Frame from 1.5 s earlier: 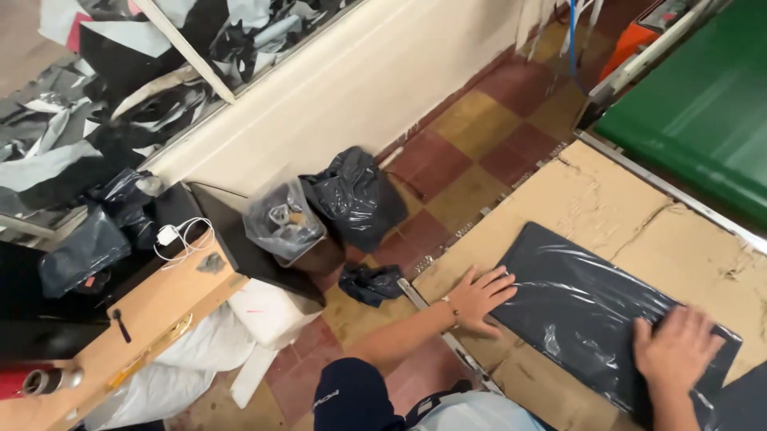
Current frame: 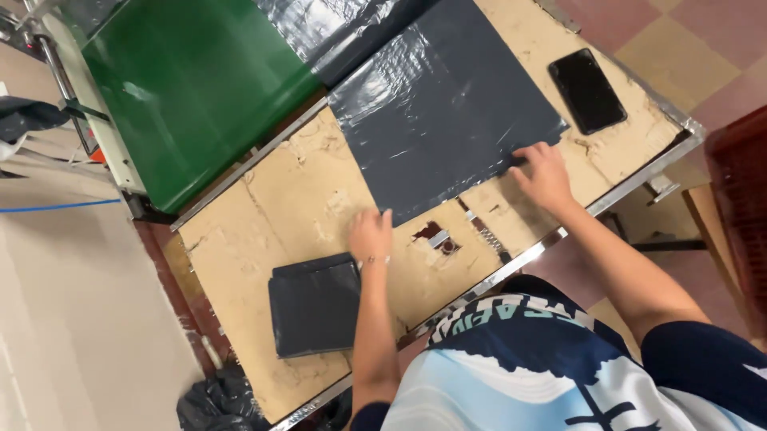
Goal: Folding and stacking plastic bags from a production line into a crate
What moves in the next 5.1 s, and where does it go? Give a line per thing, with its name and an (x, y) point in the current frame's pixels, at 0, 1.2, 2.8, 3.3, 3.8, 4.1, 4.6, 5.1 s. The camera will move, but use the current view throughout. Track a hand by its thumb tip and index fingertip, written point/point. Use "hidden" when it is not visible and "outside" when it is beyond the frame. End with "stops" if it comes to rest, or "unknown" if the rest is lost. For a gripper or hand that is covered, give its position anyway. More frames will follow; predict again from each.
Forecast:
black plastic bag: (437, 108) (443, 101) (570, 80) (444, 135) (436, 120) (434, 119) (435, 120) (449, 148)
left hand: (385, 215)/(374, 219) (380, 204)/(378, 208) (396, 255)/(417, 260) (372, 190)/(368, 197) (405, 158)/(381, 154) (446, 140)/(429, 133) (351, 165)/(386, 152) (379, 195)/(364, 194)
right hand: (511, 172)/(515, 157) (514, 122)/(535, 92) (708, 99)/(691, 114) (464, 61)/(469, 54) (445, 55)/(464, 33) (445, 51)/(457, 24) (475, 70)/(473, 60) (560, 125)/(536, 126)

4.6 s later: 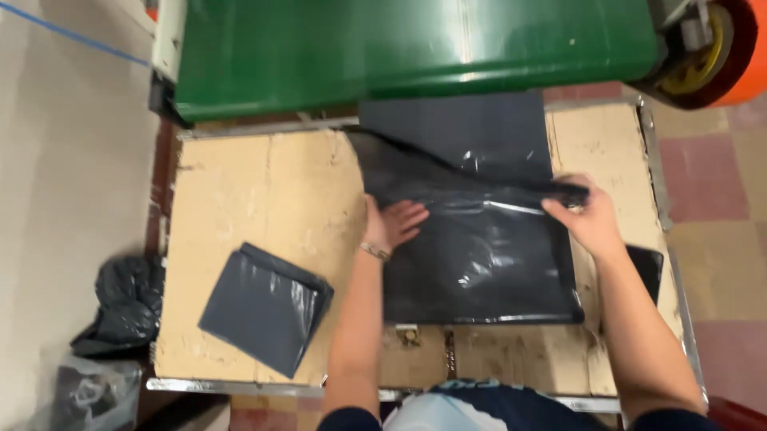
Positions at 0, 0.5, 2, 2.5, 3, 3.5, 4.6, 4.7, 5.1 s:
black plastic bag: (470, 227) (466, 247) (464, 270) (470, 275) (467, 273) (467, 299) (499, 324) (499, 344) (442, 313)
left hand: (370, 194)/(412, 201) (380, 229)/(369, 218) (403, 261)/(393, 248) (443, 264)/(441, 234) (416, 334)/(410, 302) (458, 351)/(450, 345) (458, 325)/(446, 324) (441, 360)/(429, 349) (239, 293)/(218, 286)
right hand: (541, 202)/(545, 192) (581, 295)/(559, 280) (564, 318)/(554, 311) (473, 267)/(472, 241) (475, 291)/(482, 257) (463, 370)/(447, 357) (521, 342)/(525, 336) (508, 337)/(511, 328) (469, 315)/(473, 306)

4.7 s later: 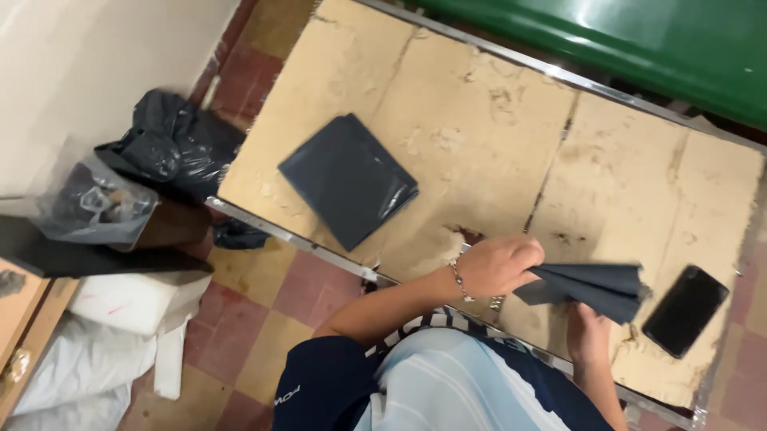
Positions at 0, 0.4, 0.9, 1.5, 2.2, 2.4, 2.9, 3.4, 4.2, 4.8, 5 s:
black plastic bag: (349, 181) (349, 181) (369, 184) hidden hidden hidden hidden hidden hidden hidden hidden
black plastic bag: (584, 289) (510, 254) (510, 259) (359, 175) (351, 168) (354, 164) (360, 182) (494, 362) outside outside outside
left hand: (538, 274)/(530, 261) (345, 148)/(325, 133) (343, 142)/(334, 137) (309, 154)/(306, 147) (335, 168)/(316, 133) (337, 167)/(318, 133) (359, 137)/(351, 122) (520, 326)/(543, 305) outside outside outside
right hand: (577, 293)/(579, 289) (542, 264)/(545, 259) (541, 274)/(544, 274) (380, 188)/(384, 182) (318, 224)/(328, 181) (315, 226)/(329, 182) (331, 212)/(356, 179) (513, 348)/(526, 323) outside outside outside

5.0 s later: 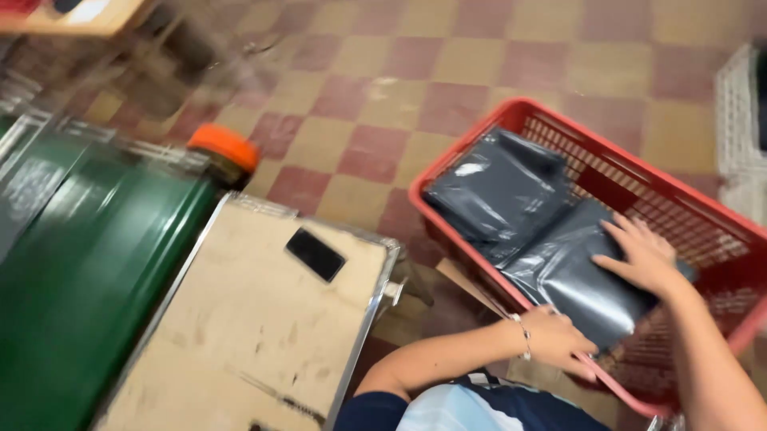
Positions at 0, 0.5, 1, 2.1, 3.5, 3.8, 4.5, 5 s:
left hand: (594, 379)/(594, 354) (358, 418)/(361, 407) outside outside stops
right hand: (591, 257)/(603, 221) (402, 327)/(390, 309) (239, 403)/(241, 368) (227, 406)/(224, 369) stops

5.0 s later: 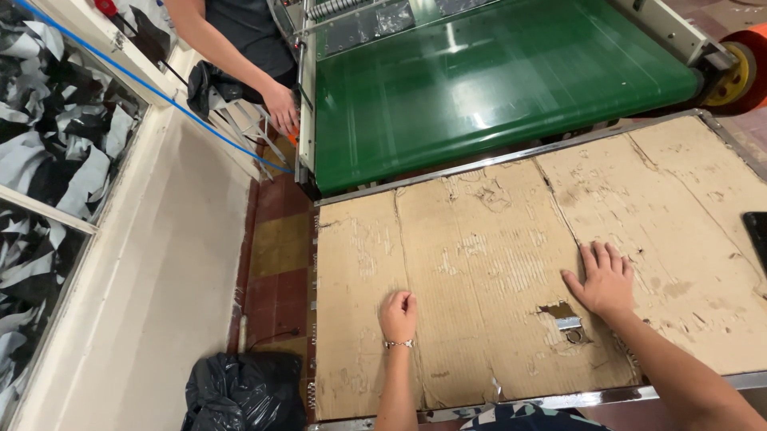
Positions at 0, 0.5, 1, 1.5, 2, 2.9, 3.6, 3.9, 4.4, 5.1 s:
left hand: (410, 296)/(411, 299) (413, 294)/(412, 297) (634, 347)/(641, 335) (680, 406)/(712, 400) (664, 383)/(685, 382) (651, 372)/(666, 363) (491, 290)/(497, 278) (434, 281)/(425, 269) stops
right hand: (564, 271)/(583, 244) (552, 255)/(582, 245) (548, 257)/(580, 239) (546, 256)/(577, 241) (545, 254)/(577, 238) (544, 253)/(574, 237) (549, 254)/(580, 237) (548, 252)/(578, 235) stops

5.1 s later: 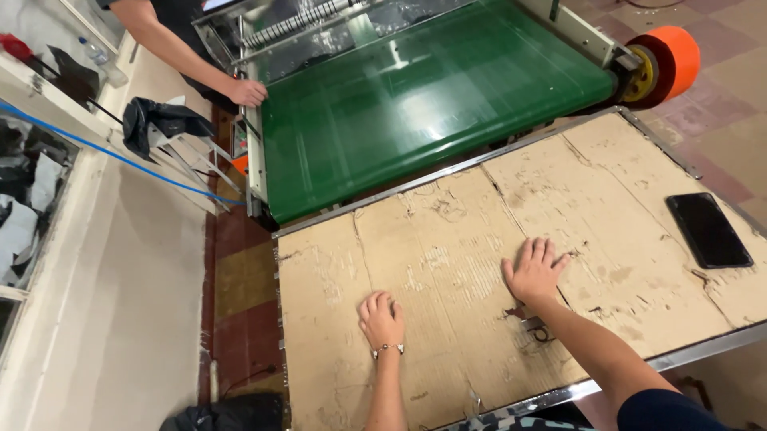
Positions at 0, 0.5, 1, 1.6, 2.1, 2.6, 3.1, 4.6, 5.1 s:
left hand: (397, 306)/(391, 297) (397, 305)/(390, 298) (406, 311)/(391, 301) (413, 315)/(399, 305) stops
right hand: (504, 259)/(530, 239) (505, 262)/(529, 240) (520, 276)/(533, 246) (530, 271)/(539, 246) (531, 270)/(537, 247) (528, 268)/(536, 248) (531, 269)/(539, 251) (530, 269)/(538, 250) (524, 271)/(530, 250)

